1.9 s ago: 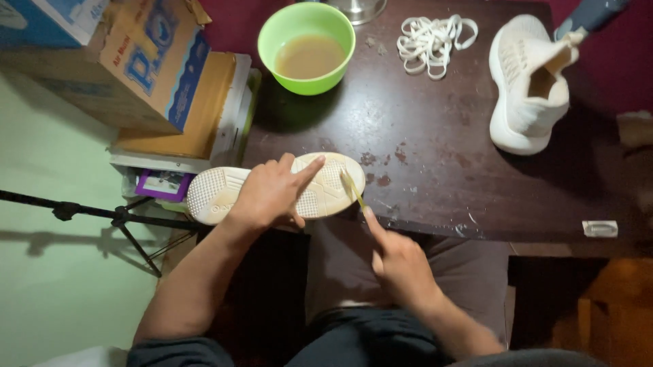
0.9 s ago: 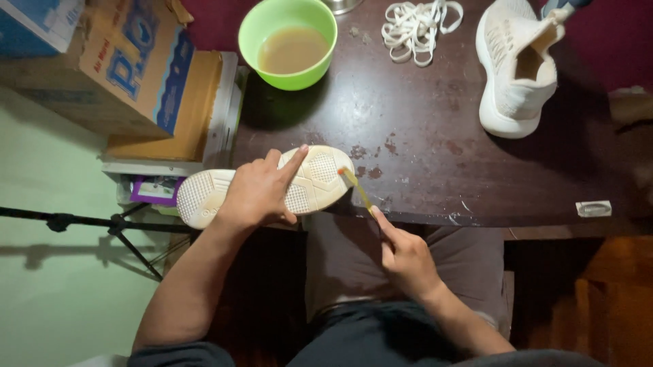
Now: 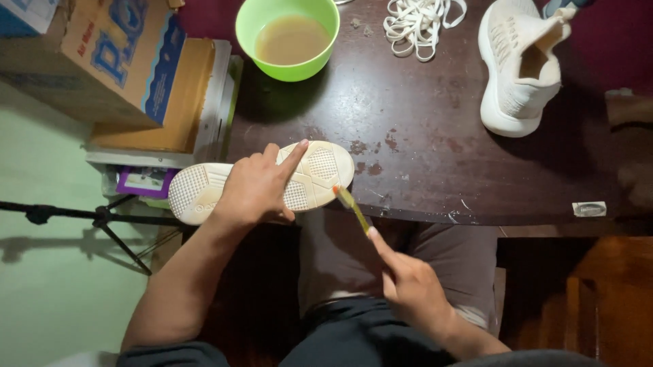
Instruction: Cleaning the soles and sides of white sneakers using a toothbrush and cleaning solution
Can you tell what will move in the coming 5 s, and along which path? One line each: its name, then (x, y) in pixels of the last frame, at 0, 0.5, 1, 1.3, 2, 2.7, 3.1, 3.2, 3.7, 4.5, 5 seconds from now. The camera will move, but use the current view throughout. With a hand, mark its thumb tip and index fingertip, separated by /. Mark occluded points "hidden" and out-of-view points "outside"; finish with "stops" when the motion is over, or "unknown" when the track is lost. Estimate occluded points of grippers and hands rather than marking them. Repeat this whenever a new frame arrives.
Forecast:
yellow toothbrush: (360, 217) (358, 211) (357, 207) (342, 165) (351, 208) (340, 191) (359, 211) (347, 182) (348, 177) (366, 212) (365, 208)
right hand: (387, 269)/(370, 226) (377, 268)/(364, 225) (372, 265)/(360, 221) (352, 219)/(346, 178) (366, 270)/(357, 221) (360, 248)/(347, 202) (377, 260)/(363, 219) (363, 232)/(353, 193) (361, 225)/(352, 186) (383, 263)/(372, 219) (380, 258)/(369, 215)

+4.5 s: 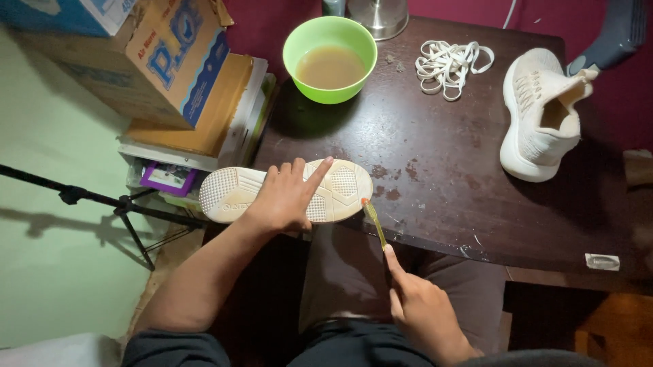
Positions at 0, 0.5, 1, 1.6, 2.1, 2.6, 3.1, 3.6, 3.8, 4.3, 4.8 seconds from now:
yellow toothbrush: (380, 231) (378, 228) (378, 205) (357, 185) (347, 198) (345, 191) (337, 186) (330, 178) (335, 232) (342, 230) (323, 229)
left hand: (310, 229)/(329, 157) (306, 228)/(326, 156) (305, 231)/(325, 157) (306, 230)/(325, 157) (309, 229)/(321, 155) (307, 226)/(318, 154) (300, 228)/(309, 151) (295, 221)/(299, 155) (299, 228)/(296, 159) (294, 220)/(287, 166) (264, 183)/(264, 178)
right hand: (391, 284)/(385, 240) (389, 278)/(382, 235) (384, 257)/(383, 218) (366, 242)/(362, 198) (363, 262)/(353, 214) (357, 253)/(350, 206) (349, 247)/(342, 202) (340, 237)/(335, 195) (357, 294)/(341, 244) (368, 292)/(349, 242) (349, 287)/(331, 237)

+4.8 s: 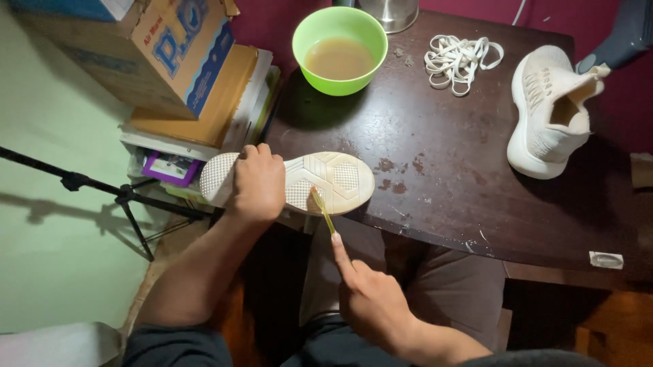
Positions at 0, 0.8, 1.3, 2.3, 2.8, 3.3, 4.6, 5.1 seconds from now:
white knit sneaker: (287, 182) (290, 180) (289, 179) (301, 173) (327, 176) (324, 179) (319, 168) (321, 165)
yellow toothbrush: (329, 220) (312, 221) (321, 183) (335, 185) (345, 192) (342, 186) (340, 137) (332, 126)
left hand: (269, 173)/(269, 167) (272, 173)/(274, 167) (267, 177)/(271, 170) (277, 205)/(281, 143) (305, 207)/(277, 118) (305, 217)/(218, 128) (304, 203)/(180, 99) (300, 212)/(182, 119)
right hand: (353, 278)/(336, 228) (347, 273)/(318, 226) (345, 242)/(322, 195) (355, 242)/(338, 198) (363, 256)/(358, 212) (362, 249)/(355, 213) (361, 209)/(352, 195) (358, 197)/(346, 175)

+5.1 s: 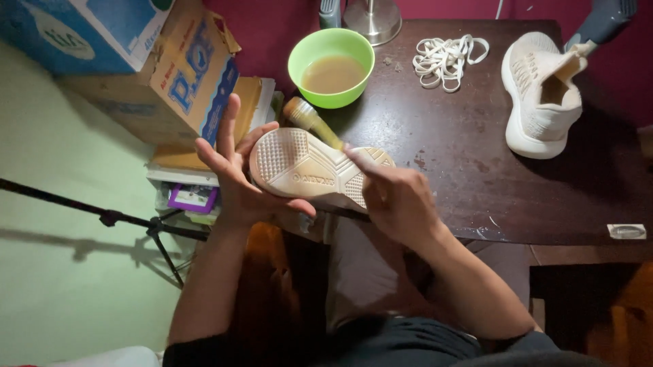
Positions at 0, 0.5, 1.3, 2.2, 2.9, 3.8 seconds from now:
white knit sneaker: (321, 171) (319, 172) (307, 180) (310, 175) (319, 169) (331, 174)
yellow toothbrush: (331, 138) (329, 161) (321, 178) (326, 181) (330, 185) (382, 182)
left hand: (310, 217)/(200, 145) (300, 210)/(195, 134) (303, 221)/(195, 148) (299, 213)/(194, 136) (296, 202)/(206, 120) (304, 212)/(283, 129)
right hand: (363, 199)/(349, 181) (365, 206)/(347, 196) (364, 198)/(347, 171) (374, 190)/(354, 170) (371, 209)/(357, 181) (405, 226)/(385, 208)

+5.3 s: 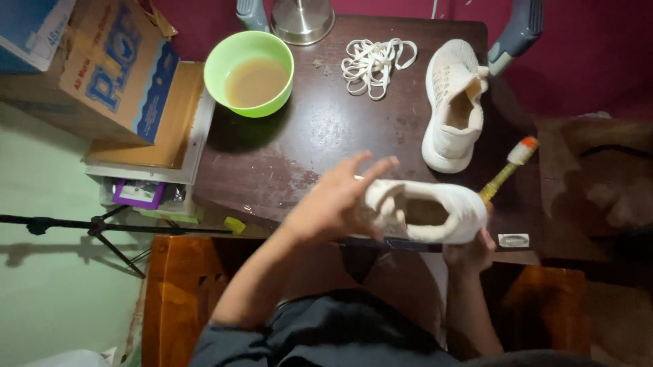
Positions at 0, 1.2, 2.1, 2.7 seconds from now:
white knit sneaker: (404, 210) (337, 204) (324, 207) (323, 204)
yellow toothbrush: (497, 181) (390, 243) (387, 167) (376, 184)
left hand: (379, 239)/(402, 159) (297, 214)/(303, 191) (320, 221)/(312, 180) (309, 203)/(310, 174)
right hand: (458, 230)/(483, 209) (353, 293)/(366, 251) (422, 187)/(398, 165) (406, 217)/(385, 193)

